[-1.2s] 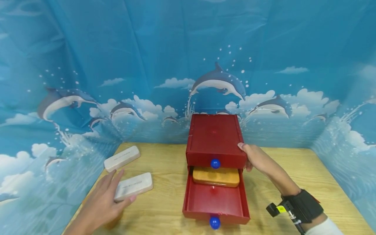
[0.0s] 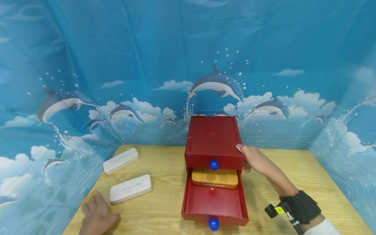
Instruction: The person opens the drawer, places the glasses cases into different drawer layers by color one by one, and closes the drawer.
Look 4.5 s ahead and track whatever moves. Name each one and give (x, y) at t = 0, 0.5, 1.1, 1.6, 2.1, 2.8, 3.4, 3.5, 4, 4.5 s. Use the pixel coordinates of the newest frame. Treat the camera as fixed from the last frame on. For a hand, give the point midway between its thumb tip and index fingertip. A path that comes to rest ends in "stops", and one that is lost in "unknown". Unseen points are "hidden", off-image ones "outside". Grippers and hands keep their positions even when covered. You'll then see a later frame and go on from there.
yellow glasses case: (99, 208) (97, 207) (96, 210) (97, 207) (101, 194) (133, 181) (166, 177) (173, 177) (195, 177) (212, 179)
left hand: (108, 205) (108, 206) (101, 208) (97, 202) (98, 191) (133, 175) (165, 175) (169, 176) (194, 178) (211, 181)

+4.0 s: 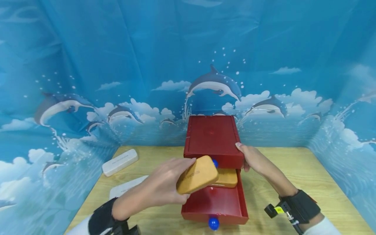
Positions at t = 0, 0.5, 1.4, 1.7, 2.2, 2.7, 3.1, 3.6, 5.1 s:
yellow glasses case: (193, 177) (211, 179) (217, 195) (215, 199) stops
left hand: (193, 178) (210, 180) (219, 195) (219, 200) (218, 201) (218, 201) (218, 194) (211, 211) (219, 226)

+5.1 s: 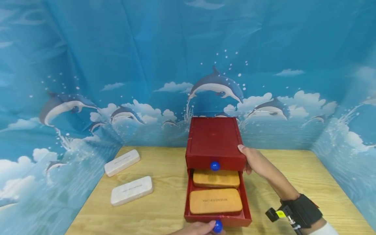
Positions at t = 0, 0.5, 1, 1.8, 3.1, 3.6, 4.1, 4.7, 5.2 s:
yellow glasses case: (216, 201) (215, 200) (214, 195) (214, 182) hidden hidden hidden hidden hidden
red drawer with blue knob: (217, 199) (217, 198) (216, 194) (215, 186) (214, 177) stops
left hand: (219, 228) (221, 227) (216, 220) (215, 205) (214, 183) (215, 182) (215, 181) (207, 183) (209, 190)

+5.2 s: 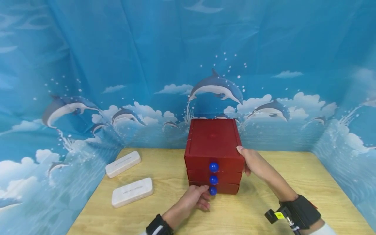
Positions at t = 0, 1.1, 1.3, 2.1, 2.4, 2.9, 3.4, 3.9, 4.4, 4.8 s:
red drawer with blue knob: (213, 188) (214, 190) (214, 192) (215, 197) (215, 199) (214, 202) (214, 206) stops
left hand: (209, 191) (214, 197) (214, 201) (214, 214) (213, 218) (214, 221) (214, 231) (214, 232) outside (180, 225)

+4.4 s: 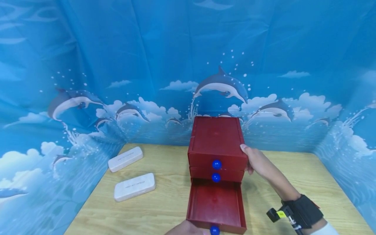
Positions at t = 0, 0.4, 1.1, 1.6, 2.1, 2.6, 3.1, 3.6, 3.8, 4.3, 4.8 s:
white glasses case: (135, 187) (135, 187) (135, 187) (135, 187) (135, 187) (136, 186) (138, 186) (138, 185) (140, 184) (154, 182) (173, 187)
left hand: (208, 233) (182, 221) (165, 186) (153, 178) (146, 181) (145, 183) (145, 180) (145, 177) (147, 176) (162, 176) (180, 182)

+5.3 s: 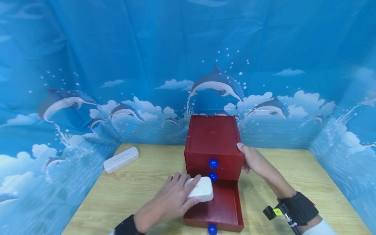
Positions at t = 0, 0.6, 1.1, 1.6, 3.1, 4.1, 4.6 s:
white glasses case: (189, 191) (209, 196) (216, 200) (215, 196) (212, 189) stops
left hand: (198, 187) (218, 195) (225, 201) (224, 197) (219, 187) (205, 186) (175, 164)

